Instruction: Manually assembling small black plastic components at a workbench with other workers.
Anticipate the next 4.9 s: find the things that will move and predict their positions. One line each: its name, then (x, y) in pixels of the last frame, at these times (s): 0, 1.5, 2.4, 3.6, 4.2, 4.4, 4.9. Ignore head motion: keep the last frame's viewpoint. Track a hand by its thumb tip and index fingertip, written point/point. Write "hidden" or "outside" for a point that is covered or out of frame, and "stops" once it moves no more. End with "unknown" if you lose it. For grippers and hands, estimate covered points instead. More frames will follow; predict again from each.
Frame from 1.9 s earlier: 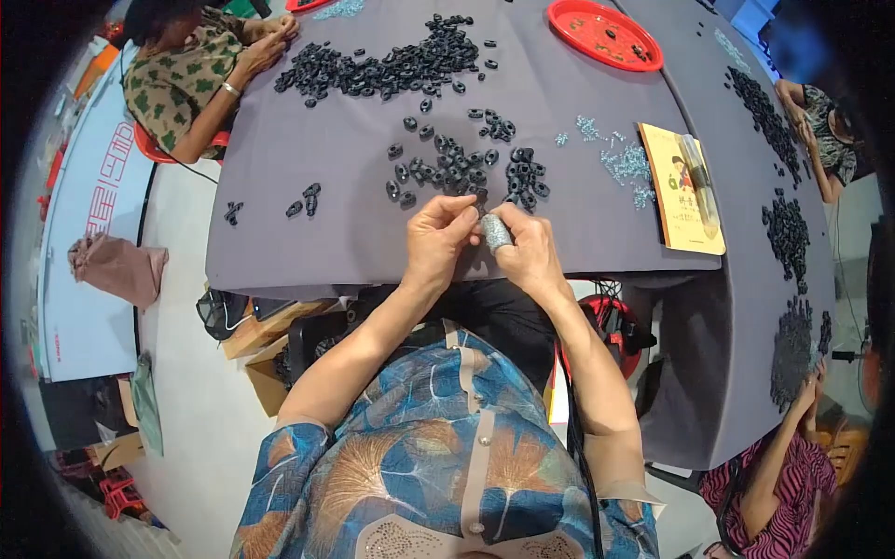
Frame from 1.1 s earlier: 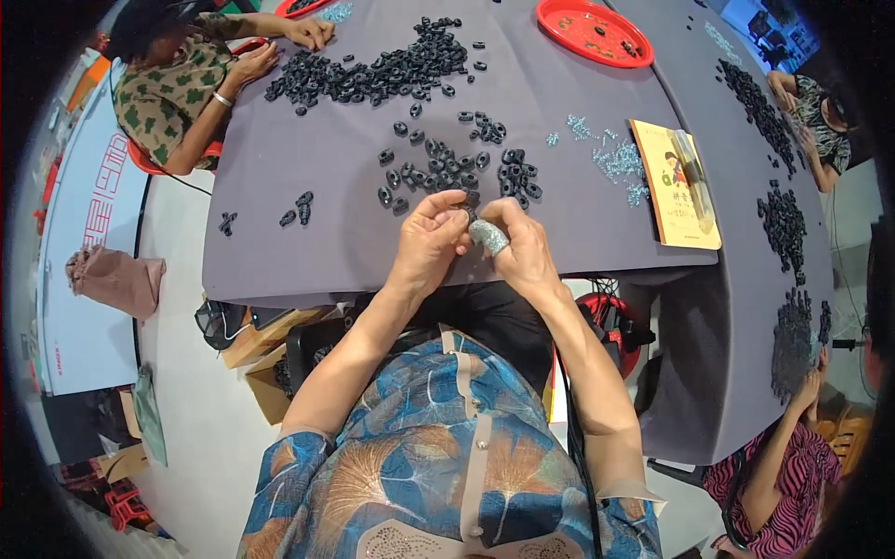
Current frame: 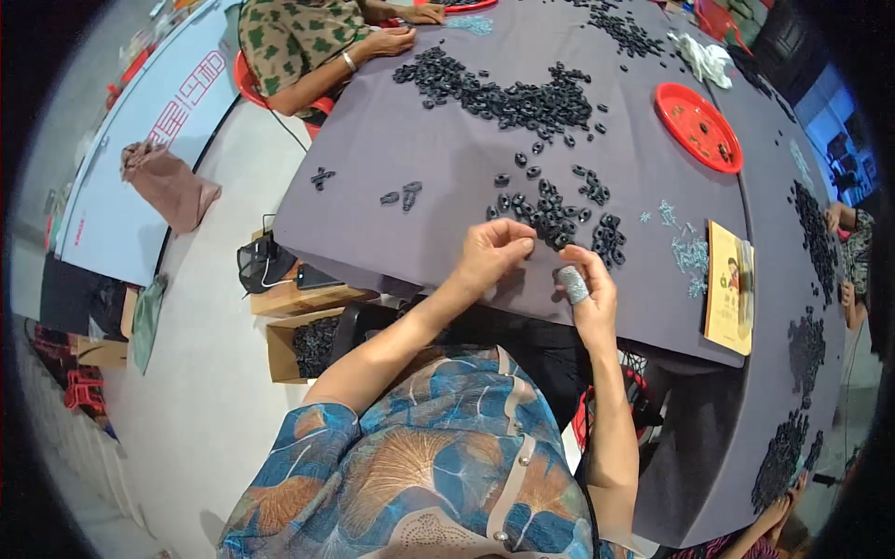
black oval plastic component: (527, 252) (424, 211) stops
left hand: (531, 242)/(532, 238) (476, 225)/(478, 221) (484, 226)/(488, 220) (661, 255)/(660, 261) (655, 257)/(658, 261) (654, 255)/(655, 262) (652, 242)/(649, 259)
right hand: (564, 271)/(567, 248) (648, 261)/(650, 236) (648, 245)/(642, 228) (666, 280)/(671, 259) stops

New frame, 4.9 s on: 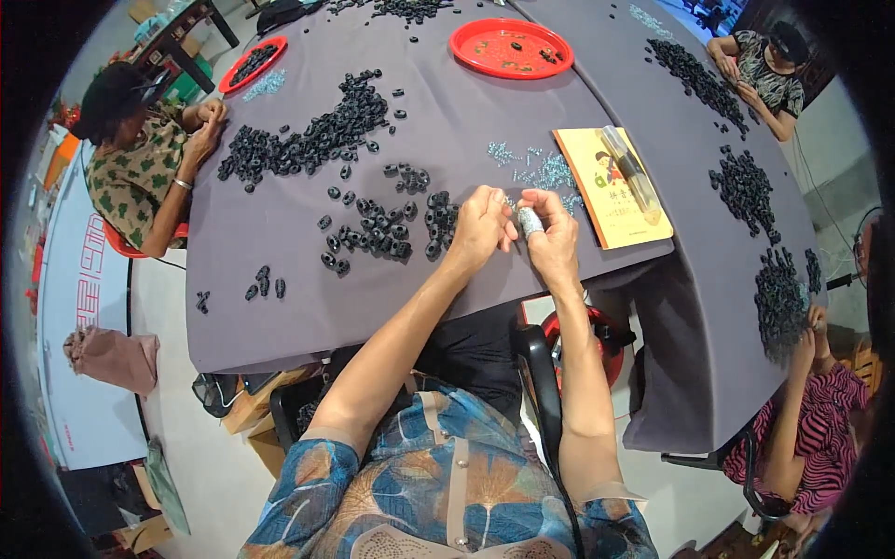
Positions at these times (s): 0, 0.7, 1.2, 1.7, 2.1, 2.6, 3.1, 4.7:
left hand: (499, 190)/(508, 207) (502, 192)/(507, 205) (497, 191)/(505, 203) (501, 187)/(507, 215) (503, 185)/(507, 217) (506, 190)/(507, 220) (512, 204)/(516, 211) (499, 212)/(494, 188)
right hand: (529, 213)/(526, 195) (524, 210)/(522, 209) (523, 215)/(519, 204) (521, 215)/(525, 203) (523, 216)/(529, 203) (531, 204)/(535, 197) (529, 210)/(526, 207) (521, 190)/(518, 179)

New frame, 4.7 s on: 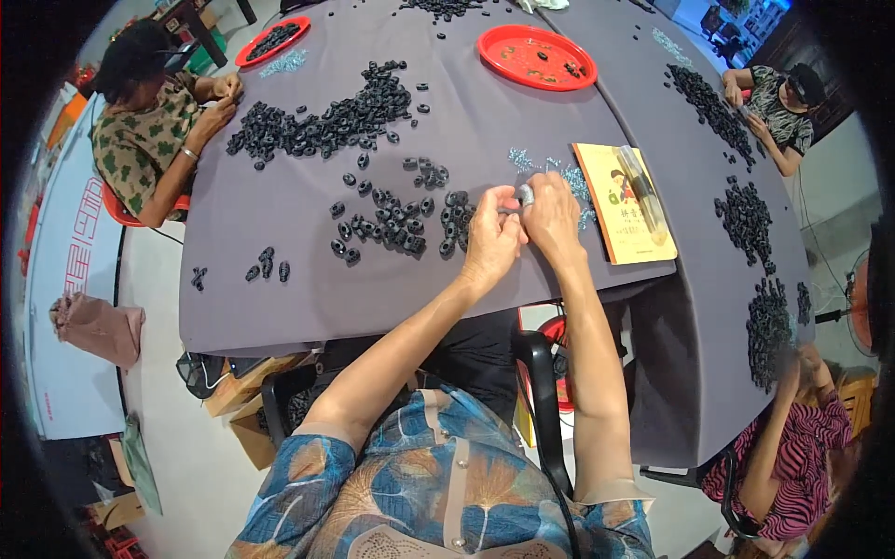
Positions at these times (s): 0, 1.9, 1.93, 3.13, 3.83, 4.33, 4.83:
left hand: (513, 217)/(511, 193) (526, 215)/(530, 212) stops
right hand: (536, 198)/(534, 186) (542, 223)/(544, 212) (542, 222)/(545, 212) (542, 212)/(550, 208) (538, 222)/(539, 216) stops

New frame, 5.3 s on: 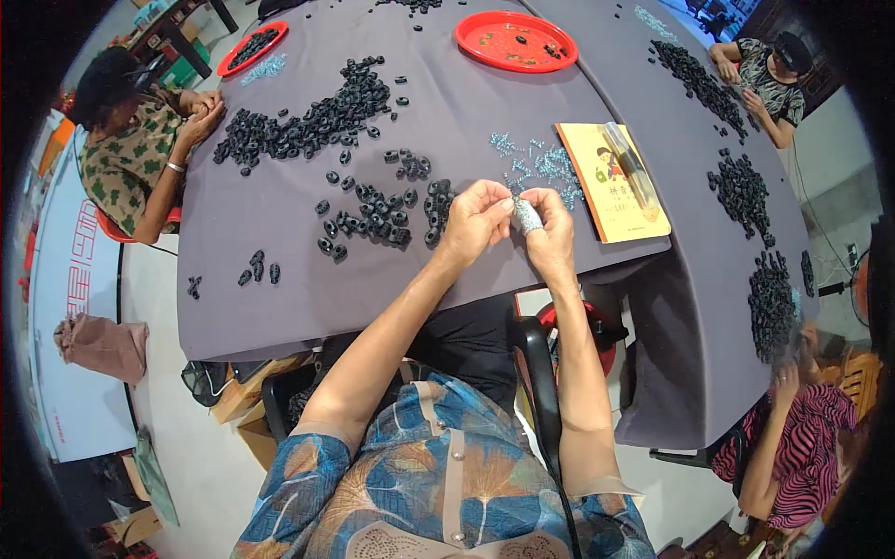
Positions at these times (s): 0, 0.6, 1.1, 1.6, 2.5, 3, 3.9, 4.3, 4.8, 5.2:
right hand: (521, 206)/(523, 199) (527, 204)/(525, 207) (527, 209)/(523, 201) (524, 204)/(522, 203) (529, 207)/(523, 206) (525, 204)/(515, 215) (525, 205)/(517, 208) (526, 207)/(519, 217) (527, 208)/(521, 208) (533, 202)/(536, 196)

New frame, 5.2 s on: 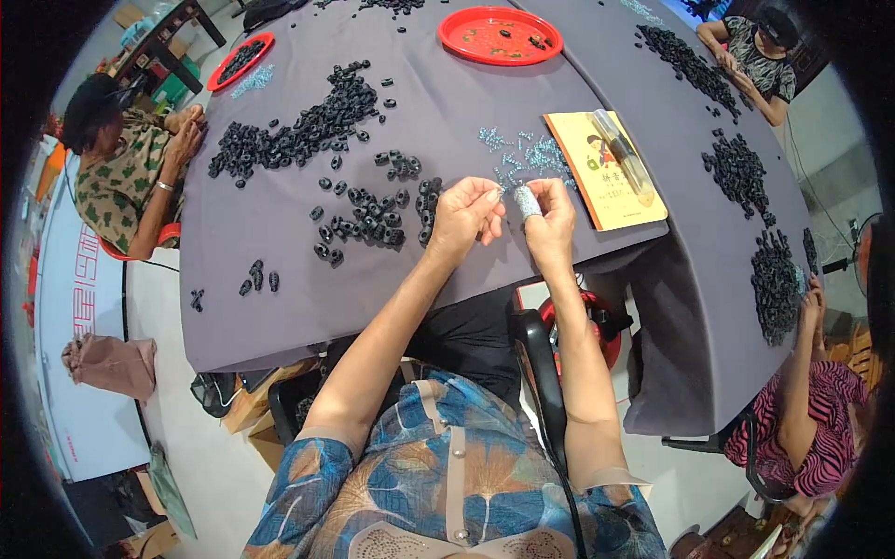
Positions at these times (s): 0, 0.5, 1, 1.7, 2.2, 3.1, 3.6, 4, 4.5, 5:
right hand: (525, 194)/(528, 188) (514, 197)/(516, 195) (511, 200)/(515, 198) (521, 200)/(514, 194) (517, 199)/(513, 196) (520, 205)/(514, 209) (518, 202)/(515, 205) (507, 203)/(512, 199) (519, 206)/(511, 196) (516, 206)/(512, 200)

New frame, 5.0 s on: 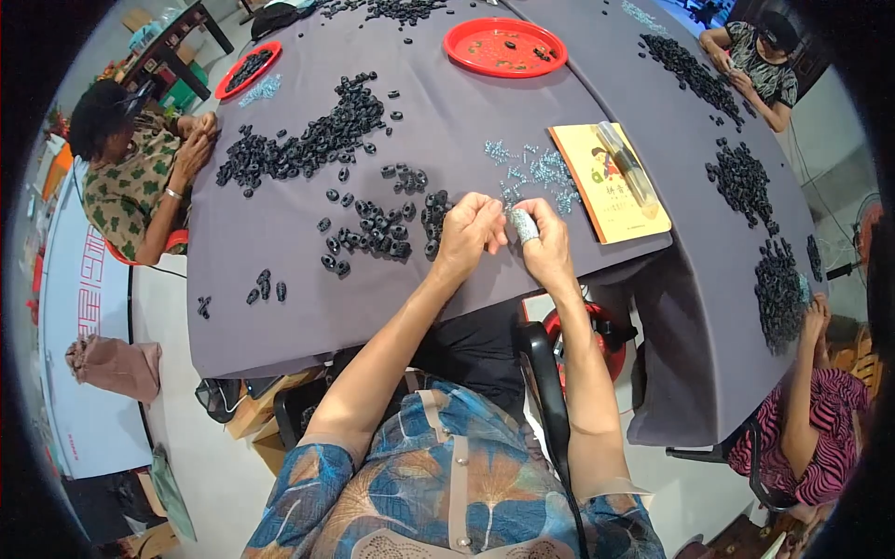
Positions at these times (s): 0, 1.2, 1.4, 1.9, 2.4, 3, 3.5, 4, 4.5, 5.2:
right hand: (521, 220)/(517, 214) (519, 218)/(517, 212) (520, 222)/(515, 213) (522, 219)/(519, 210) (515, 216)/(514, 215) (517, 221)/(517, 216) (526, 215)/(519, 214) (524, 218)/(518, 223) (526, 216)/(520, 233) (526, 213)/(519, 224)

